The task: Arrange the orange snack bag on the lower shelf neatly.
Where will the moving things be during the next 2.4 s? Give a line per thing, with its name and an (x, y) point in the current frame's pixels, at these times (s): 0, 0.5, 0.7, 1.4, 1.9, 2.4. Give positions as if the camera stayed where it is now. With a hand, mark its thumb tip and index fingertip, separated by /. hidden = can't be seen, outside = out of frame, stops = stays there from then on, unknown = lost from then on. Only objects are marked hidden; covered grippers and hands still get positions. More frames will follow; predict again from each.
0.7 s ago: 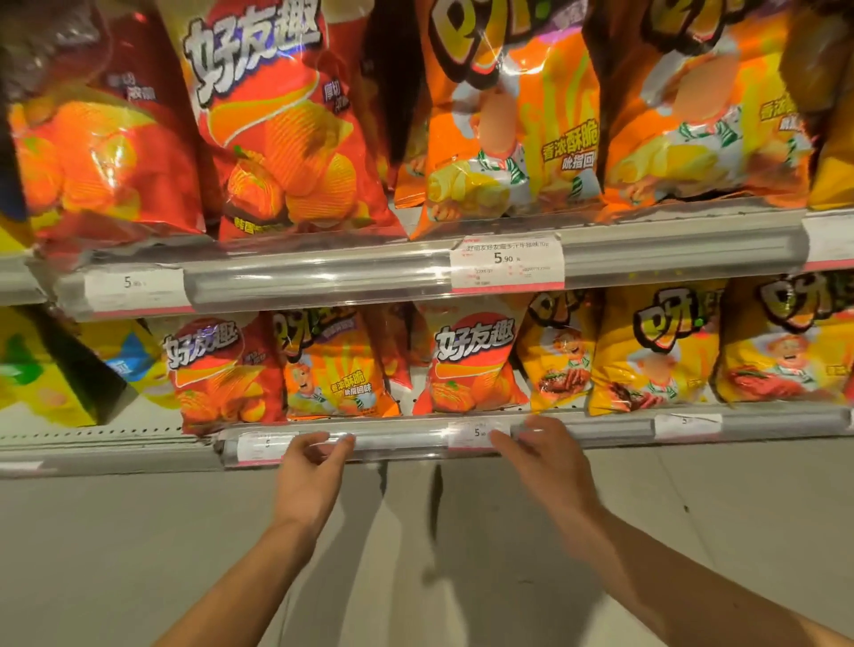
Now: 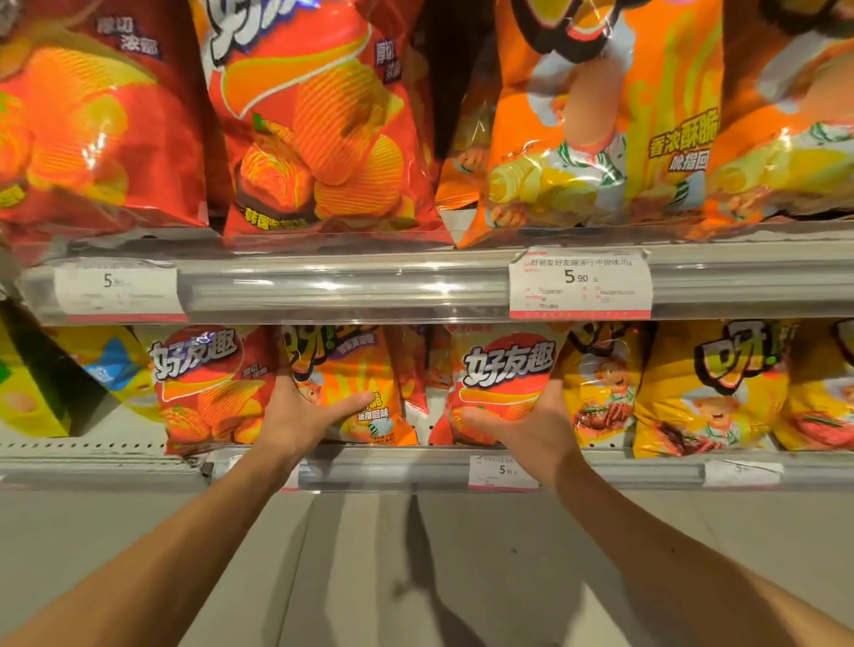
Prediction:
orange potato stick snack bag: (347, 383) (357, 377) (420, 375) (488, 374) (525, 380) (525, 380)
red and cream ridged chip bag: (502, 380) (512, 380) (594, 402) (677, 462) (429, 408) (351, 378)
left hand: (374, 398)/(324, 372) (381, 392)/(328, 371) (441, 391)/(394, 363) (521, 407)/(469, 378) (349, 482)/(315, 443) (330, 488)/(297, 428)
right hand: (461, 417)/(516, 378) (483, 402)/(526, 380) (547, 437)/(606, 389) (620, 515)/(679, 459) (396, 450)/(450, 405) (322, 401)/(390, 377)

